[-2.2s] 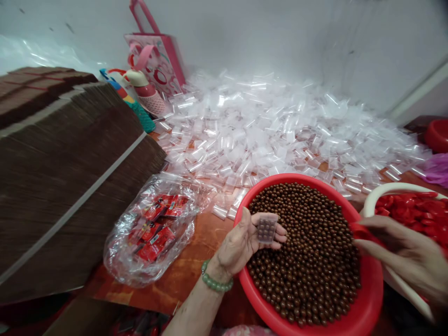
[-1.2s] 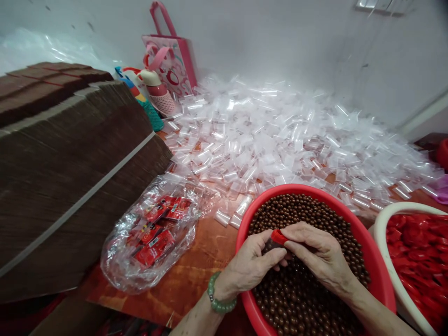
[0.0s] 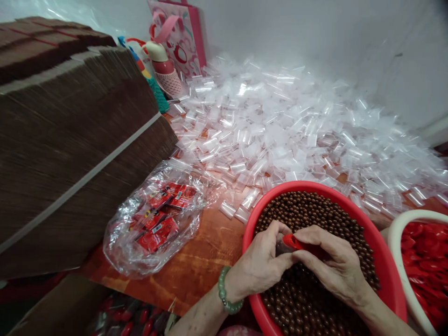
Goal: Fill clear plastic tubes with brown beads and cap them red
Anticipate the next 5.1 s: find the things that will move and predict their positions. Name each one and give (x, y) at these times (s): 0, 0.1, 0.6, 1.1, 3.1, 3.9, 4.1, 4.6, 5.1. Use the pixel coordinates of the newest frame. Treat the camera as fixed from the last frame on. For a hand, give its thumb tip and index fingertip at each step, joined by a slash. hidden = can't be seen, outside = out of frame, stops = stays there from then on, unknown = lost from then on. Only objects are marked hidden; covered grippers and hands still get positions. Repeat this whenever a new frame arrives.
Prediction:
clear plastic tube: (283, 247) (282, 249) (285, 263) (281, 255) (284, 262) (223, 286) (209, 303) outside hidden
red plastic cap: (293, 242) (292, 243) (288, 253) (292, 249) (285, 244) (223, 258) (211, 277) outside hidden
left hand: (303, 257)/(294, 242) (302, 258)/(298, 242) (296, 270)/(292, 230) (305, 263)/(304, 233) unknown
right hand: (298, 250)/(293, 241) (295, 251)/(289, 234) (296, 264)/(282, 252) (310, 271)/(300, 237) (278, 265)/(281, 229) (275, 253)/(271, 226) (279, 247)/(276, 231) stops

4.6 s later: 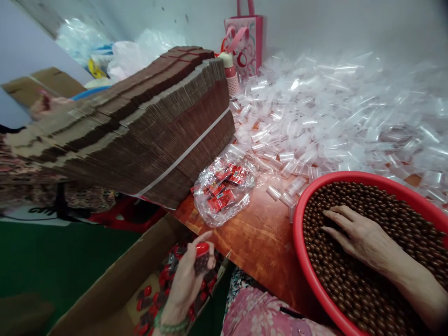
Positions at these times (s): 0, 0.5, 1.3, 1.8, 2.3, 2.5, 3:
clear plastic tube: (273, 193) (273, 193) (273, 199) (313, 219) (331, 221) (342, 225) (323, 230)
left hand: (199, 242)/(210, 234) (195, 241)/(192, 234) (277, 205)/(282, 199) (324, 224)/(321, 200) (326, 225)/(335, 207) (315, 221)/(328, 199) (311, 220)/(326, 198)
right hand: (327, 225)/(322, 214) (327, 223)/(322, 213) (332, 228)/(323, 218) (335, 236)/(330, 212) (344, 224)/(334, 209) (362, 229)/(342, 221) (334, 239)/(319, 223)

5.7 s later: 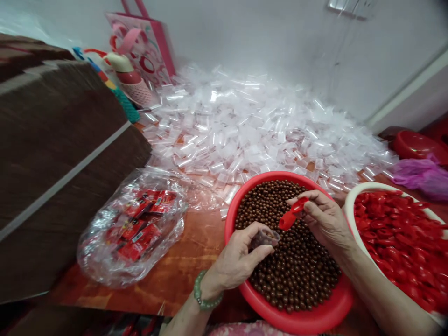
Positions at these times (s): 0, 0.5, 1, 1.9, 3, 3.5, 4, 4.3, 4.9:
clear plastic tube: (265, 240) (263, 234) (264, 236) (260, 238) (257, 233) (257, 230) (257, 235) (255, 232) hidden
red plastic cap: (290, 216) (283, 228) (277, 216) (270, 223) (262, 223) (261, 219) (258, 224) (254, 219) (243, 229)
left hand: (273, 248)/(275, 240) (270, 242)/(275, 233) (270, 243)/(276, 236) (268, 241)/(275, 239) (264, 235)/(268, 238) (263, 229)/(265, 232) (267, 233)/(267, 235) (262, 225)/(263, 217) (252, 241)/(252, 210)
right hand: (302, 201)/(297, 198) (288, 212)/(286, 208) (292, 202)/(291, 198) (276, 230)/(264, 217) (269, 229)/(260, 222) (258, 245)/(258, 209) (258, 243)/(253, 214) (255, 242)/(251, 211) (251, 256)/(241, 230)

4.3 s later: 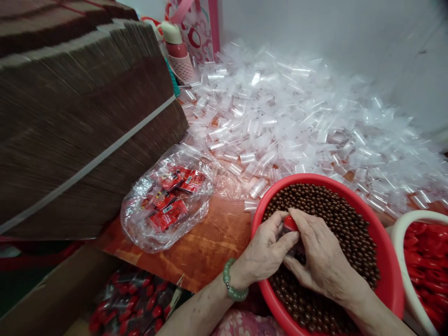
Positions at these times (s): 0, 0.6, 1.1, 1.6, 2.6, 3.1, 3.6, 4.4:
red plastic cap: (290, 223) (280, 232) hidden hidden hidden hidden hidden hidden
clear plastic tube: hidden hidden hidden hidden (241, 202) (264, 229) (298, 226) (290, 234)
left hand: (303, 233)/(301, 223) (294, 250)/(290, 213) (101, 323)/(110, 305) (255, 216)/(260, 204) (243, 205)/(244, 194) (268, 237)/(259, 194) (286, 242)/(289, 202) (274, 230)/(281, 201)
right hand: (286, 247)/(290, 214) (281, 260)/(280, 233) (290, 249)/(284, 231) (283, 235)/(284, 216) (280, 235)/(279, 219) (292, 242)/(280, 222) (315, 235)/(298, 224) (292, 246)/(283, 229)

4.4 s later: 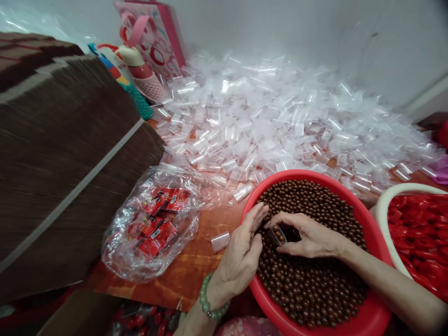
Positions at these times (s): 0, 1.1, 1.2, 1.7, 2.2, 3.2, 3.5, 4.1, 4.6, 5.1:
clear plastic tube: (277, 235) (284, 236) (283, 235) (283, 234) (284, 235) (285, 237) (283, 233) (285, 235) (286, 244) (283, 235)
left hand: (260, 236)/(263, 205) (293, 242)/(292, 239) (295, 246)/(292, 238) (294, 250)/(290, 238) (293, 252)/(292, 239) (295, 258)/(294, 240) (294, 248)/(291, 238) (299, 247)/(298, 236) (297, 242)/(293, 235) (291, 229)/(281, 224)
right hand: (281, 247)/(270, 232) (290, 246)/(291, 235) (289, 245)/(292, 235) (290, 244)/(299, 235) (289, 246)/(301, 240) (292, 245)/(301, 239) (312, 237)/(312, 226) (320, 286)/(303, 207) (447, 254)/(427, 240) (397, 232)/(387, 226)

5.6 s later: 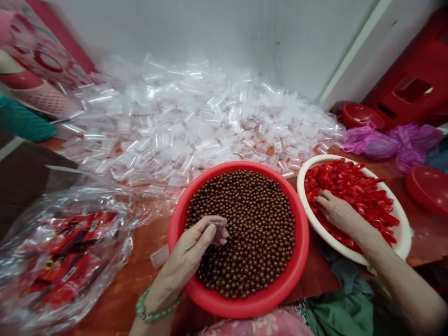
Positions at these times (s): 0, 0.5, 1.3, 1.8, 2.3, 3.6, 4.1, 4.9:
clear plastic tube: (216, 231) (208, 244) (224, 262) (227, 259) (216, 251) (213, 250) (204, 246) (204, 248)
red plastic cap: hidden (331, 218) (243, 251) (242, 246) (237, 246) (212, 233) (209, 230) (206, 232)
left hand: (218, 223)/(225, 222) (231, 239)/(226, 237) (237, 258)/(237, 255) (231, 254)/(238, 250) (233, 248)/(233, 244) (228, 250)/(226, 261) (206, 246)/(216, 263) (206, 244)/(213, 264)
right hand: (323, 206)/(317, 208) (330, 216)/(329, 213) (243, 243)/(237, 257) (240, 248)/(240, 243) (237, 255)/(224, 247) (219, 236)/(206, 232) (207, 279)/(204, 223) (209, 257)/(202, 225)

